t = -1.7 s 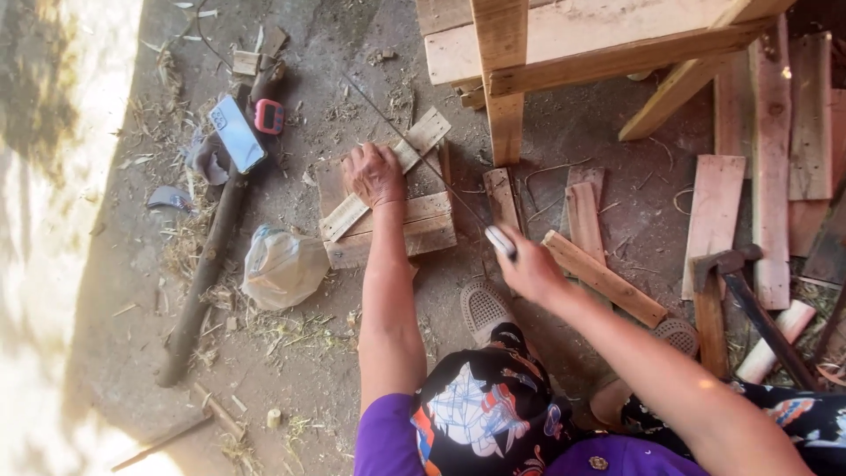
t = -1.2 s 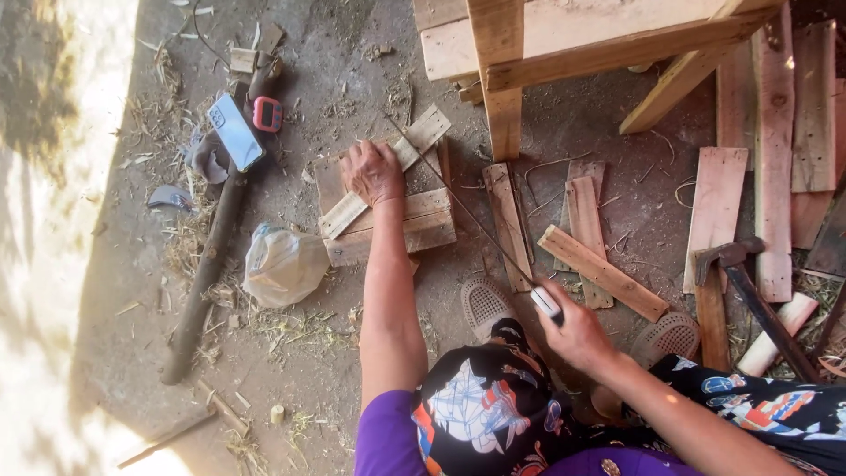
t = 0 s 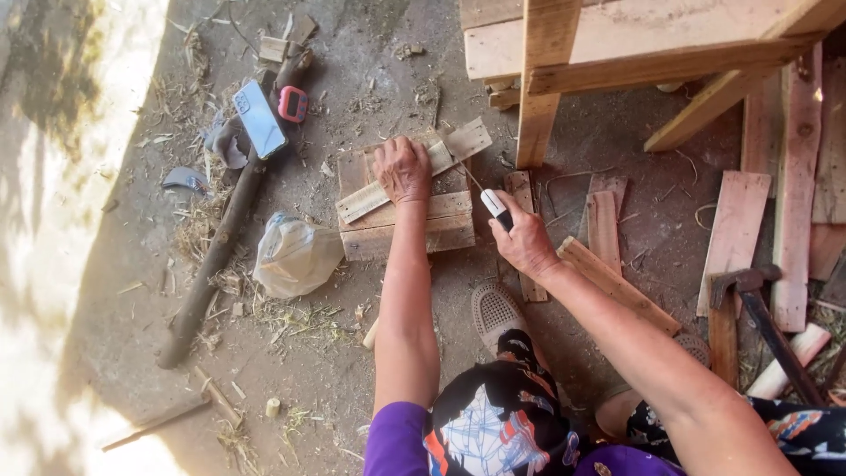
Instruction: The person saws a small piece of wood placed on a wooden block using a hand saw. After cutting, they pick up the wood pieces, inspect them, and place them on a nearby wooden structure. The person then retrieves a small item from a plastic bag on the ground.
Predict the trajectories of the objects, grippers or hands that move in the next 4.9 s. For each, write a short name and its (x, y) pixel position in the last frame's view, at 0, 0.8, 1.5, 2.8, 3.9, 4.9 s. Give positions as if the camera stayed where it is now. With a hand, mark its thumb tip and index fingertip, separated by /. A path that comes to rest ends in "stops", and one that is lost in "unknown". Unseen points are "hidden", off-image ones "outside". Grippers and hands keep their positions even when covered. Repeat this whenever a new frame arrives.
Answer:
hand saw with black and white handle: (465, 168) (488, 196) (532, 261) (516, 234) (510, 231) (480, 208)
pale wooden slat with nail holes: (414, 171) (412, 171) (412, 167) (408, 171) (409, 167) (394, 175)
left hand: (413, 144)/(409, 152) (417, 143)/(409, 153) (407, 143)/(406, 146) (401, 143)/(401, 152) (403, 140)/(402, 149) (395, 144)/(387, 152)
right hand: (490, 224)/(490, 193) (513, 251)/(514, 221) (570, 333)/(569, 302) (566, 313)/(571, 280) (558, 311)/(561, 281) (526, 278)/(529, 255)

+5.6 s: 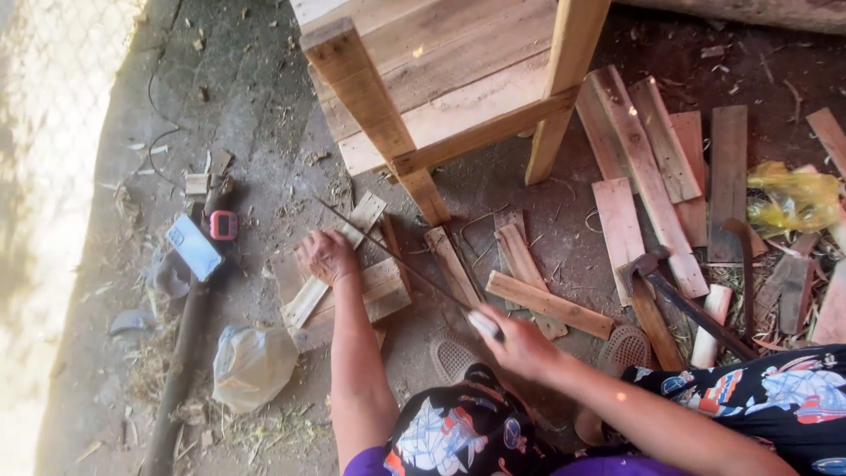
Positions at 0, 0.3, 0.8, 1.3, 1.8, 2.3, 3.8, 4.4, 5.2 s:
hand saw with black and white handle: (420, 276) (372, 237) (387, 246) (444, 288) (404, 258) (377, 239) (469, 265) (451, 271) (421, 250)
pale wooden slat with nail holes: (336, 259) (339, 256) (345, 257) (345, 254) (346, 254) (345, 256) (356, 260) (365, 258) (369, 257)
left hand: (326, 233)/(328, 242) (331, 230)/(331, 240) (337, 233)/(337, 241) (335, 233)/(336, 240) (336, 233)/(337, 241) (335, 235)/(335, 243) (364, 243)/(359, 243) (391, 241)/(376, 242) (371, 233)/(365, 241)
right hand: (483, 334)/(478, 308) (419, 285)/(414, 265) (440, 298)/(434, 274) (505, 345)/(497, 319) (443, 305)/(439, 283) (417, 274)/(411, 255) (531, 328)/(524, 302) (503, 316)/(495, 294) (480, 301)/(474, 280)

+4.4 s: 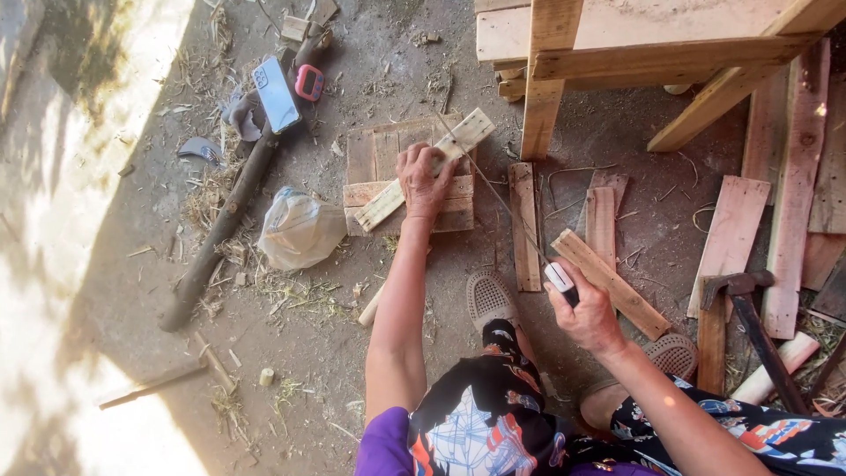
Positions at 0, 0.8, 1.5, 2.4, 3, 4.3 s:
hand saw with black and white handle: (513, 218) (489, 184) (475, 175) (471, 168) (469, 170) (483, 188)
left hand: (458, 162)/(442, 157) (440, 144)/(431, 151) (438, 144)/(430, 151) (435, 147)/(431, 152) stops
right hand: (550, 284)/(550, 259) (530, 260)/(533, 237) (515, 245)/(517, 221) (506, 239)/(510, 215) (497, 233)/(498, 210) (504, 243)/(507, 222)

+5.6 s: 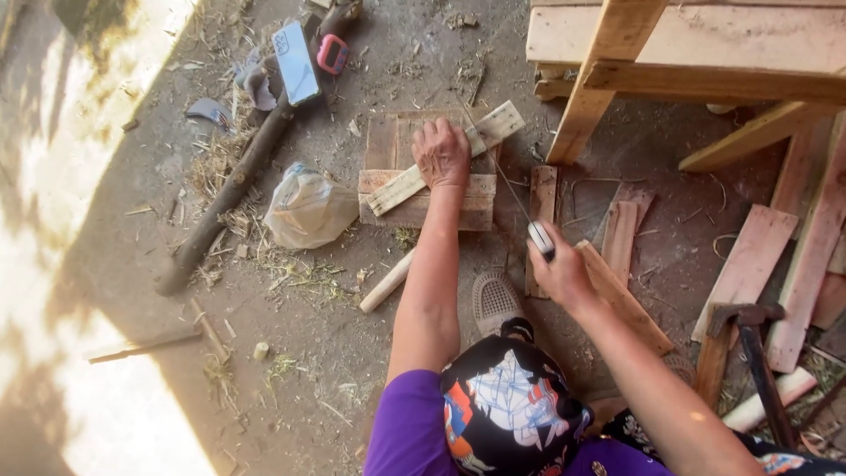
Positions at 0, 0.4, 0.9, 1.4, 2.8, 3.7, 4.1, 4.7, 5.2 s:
hand saw with black and white handle: (509, 189) (496, 163) (519, 202) (494, 159) (498, 161) (503, 175) (526, 223) (528, 223) (511, 185)
right hand: (521, 245)/(530, 223) (509, 218)/(515, 195) (535, 265)/(541, 246) (511, 218)/(517, 195) (529, 235)/(534, 213) (514, 234)/(522, 214) (543, 297)/(557, 275) (553, 297)/(560, 271) (525, 249)/(533, 228)

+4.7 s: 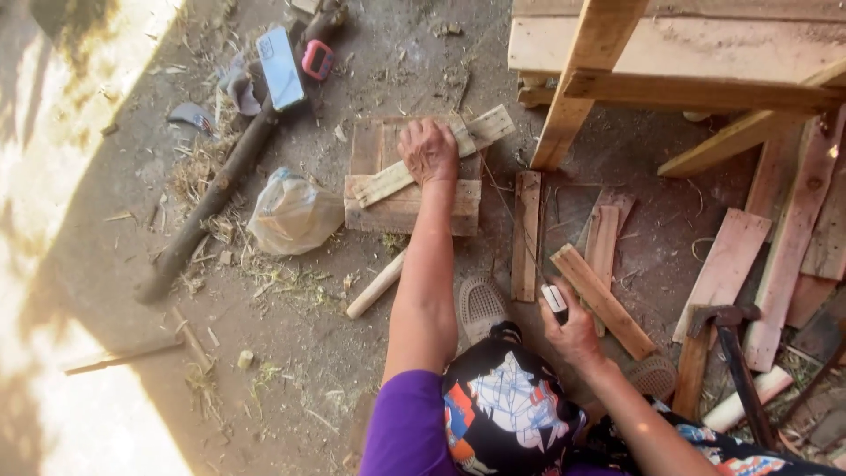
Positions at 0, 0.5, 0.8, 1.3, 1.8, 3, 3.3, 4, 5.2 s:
hand saw with black and white handle: (518, 229) (501, 192) (500, 180) (480, 136) (483, 134) (528, 235) (610, 409) stops
pale wooden slat with nail holes: (434, 156) (432, 155) (434, 152) (434, 158) (436, 163) (573, 250) (534, 226) (628, 249) (647, 226)
left hand: (439, 127)/(434, 133) (436, 125)/(432, 132) (439, 122)/(436, 129) (443, 130)/(440, 136) (471, 152)/(449, 144) (611, 251)/(616, 246) (591, 237)/(576, 222) (673, 270)/(641, 263) (679, 242)/(660, 222)
right hand: (542, 303)/(549, 277) (515, 255)/(523, 234) (513, 239)/(519, 222) (503, 212)/(509, 196) (505, 215)/(515, 194) (549, 293)/(545, 258) (654, 261)/(767, 200) (687, 260)/(706, 239) (757, 224)/(787, 230)

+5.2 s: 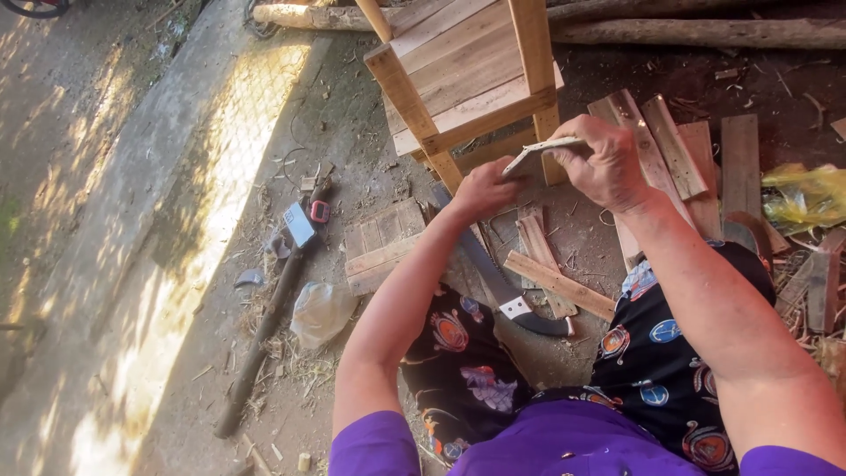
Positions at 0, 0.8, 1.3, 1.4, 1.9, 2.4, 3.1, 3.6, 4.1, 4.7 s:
pale wooden slat with nail holes: (500, 178) (454, 173) (456, 193) (455, 196) (472, 162) (479, 184) (477, 182) (499, 189) (508, 175) (479, 177)
short wooden offcut: (558, 143) (543, 158) (539, 167) (533, 170) (576, 128) (564, 161) (549, 205) stops
left hand: (530, 183)/(525, 182) (484, 169)/(480, 148) (502, 188)/(480, 192) (502, 185)/(483, 192) (491, 160)/(474, 177) (503, 176)/(505, 169) (484, 140)/(488, 146) (504, 153)/(494, 134) (496, 151)/(501, 150) (470, 138)/(470, 146)
right hand: (546, 148)/(551, 141) (526, 201)/(530, 130) (539, 185)/(539, 160) (535, 185)/(535, 161) (569, 136)/(584, 125) (504, 165)/(502, 150) (559, 123)/(545, 140) (492, 220)/(491, 190) (533, 202)/(533, 198) (570, 300)/(577, 280)

